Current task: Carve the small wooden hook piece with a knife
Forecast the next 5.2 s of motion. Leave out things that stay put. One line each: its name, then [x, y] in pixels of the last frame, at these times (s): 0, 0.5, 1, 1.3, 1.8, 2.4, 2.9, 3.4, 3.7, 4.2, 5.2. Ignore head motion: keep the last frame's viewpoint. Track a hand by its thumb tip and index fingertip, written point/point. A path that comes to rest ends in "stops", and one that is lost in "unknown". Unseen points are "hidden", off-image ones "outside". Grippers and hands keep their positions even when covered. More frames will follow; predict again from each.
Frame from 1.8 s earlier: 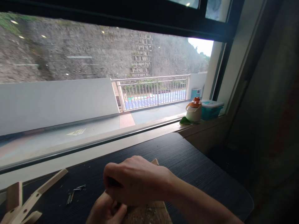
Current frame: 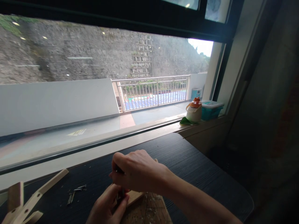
small dark-handled tool: [119, 172] [113, 180] [113, 180] [117, 173] [112, 180] [116, 175] [115, 176] [112, 180] [118, 177] [116, 180] [122, 174]
light wooden double hook piece: [134, 196] [131, 202] [155, 163] [133, 199] [155, 164] [131, 201] [131, 200] [154, 164] [133, 199] [130, 202] [134, 197]
left hand: [129, 196]/[128, 195] [129, 197]/[131, 188] [128, 200]/[129, 194] [129, 197]/[129, 193] [128, 200]/[129, 190] [127, 197]/[128, 193] [128, 197]/[129, 191] [126, 198]/[127, 191] [127, 198]/[129, 192] [126, 198]/[127, 197] [128, 197]/[127, 199]
right hand: [113, 176]/[116, 171] [110, 178]/[110, 177] [112, 188]/[101, 179] [113, 179]/[112, 171] [108, 182]/[104, 177] [108, 181]/[113, 171] [109, 173]/[111, 171] [109, 183]/[106, 178] [118, 178]/[113, 174] [114, 183]/[109, 179] [118, 182]/[117, 181]

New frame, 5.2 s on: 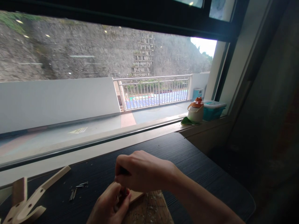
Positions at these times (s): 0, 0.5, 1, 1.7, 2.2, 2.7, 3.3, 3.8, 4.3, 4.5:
small dark-handled tool: [123, 172] [105, 188] [120, 183] [119, 184] [117, 170] [122, 177] [119, 180] [123, 181] [123, 172] [122, 178]
light wooden double hook piece: [135, 195] [155, 165] [157, 161] [157, 160] [135, 196] [134, 198] [156, 161] [157, 159] [136, 196] [157, 159]
left hand: [130, 195]/[128, 197] [129, 199]/[129, 197] [128, 198]/[130, 194] [127, 198]/[129, 197] [130, 195]/[131, 189] [129, 196]/[129, 194] [130, 196]/[129, 195] [128, 197]/[129, 191] [133, 194]/[131, 191] [129, 196]/[128, 194]
right hand: [120, 179]/[119, 178] [105, 194]/[103, 189] [120, 191]/[120, 188] [115, 193]/[118, 189] [112, 171]/[117, 169] [119, 178]/[121, 178] [114, 180]/[108, 183] [117, 195]/[105, 180] [119, 179]/[117, 173] [117, 186]/[118, 185]

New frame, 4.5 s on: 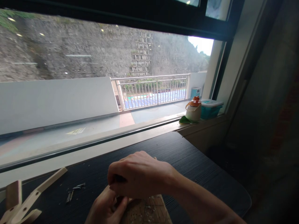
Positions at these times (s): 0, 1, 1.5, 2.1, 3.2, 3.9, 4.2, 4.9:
small dark-handled tool: [118, 179] [122, 173] [118, 177] [115, 181] [119, 170] [119, 176] [116, 184] [116, 175]
light wooden double hook piece: [155, 159] [135, 194] [131, 198] [155, 159] [134, 194] [132, 198] [154, 161] [132, 196]
right hand: [114, 187]/[114, 186] [116, 184]/[119, 178] [114, 186]/[113, 184] [110, 191]/[107, 186] [113, 173]/[108, 175] [116, 180]/[112, 182] [105, 196]/[102, 183] [110, 179]/[112, 170]

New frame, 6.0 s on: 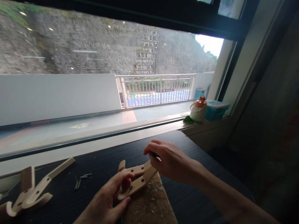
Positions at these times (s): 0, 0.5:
small dark-handled tool: [155, 156] [168, 187]
left hand: [128, 196]/[134, 175] [130, 191]/[135, 169]
right hand: [154, 156]/[146, 155] [160, 186]/[159, 188]

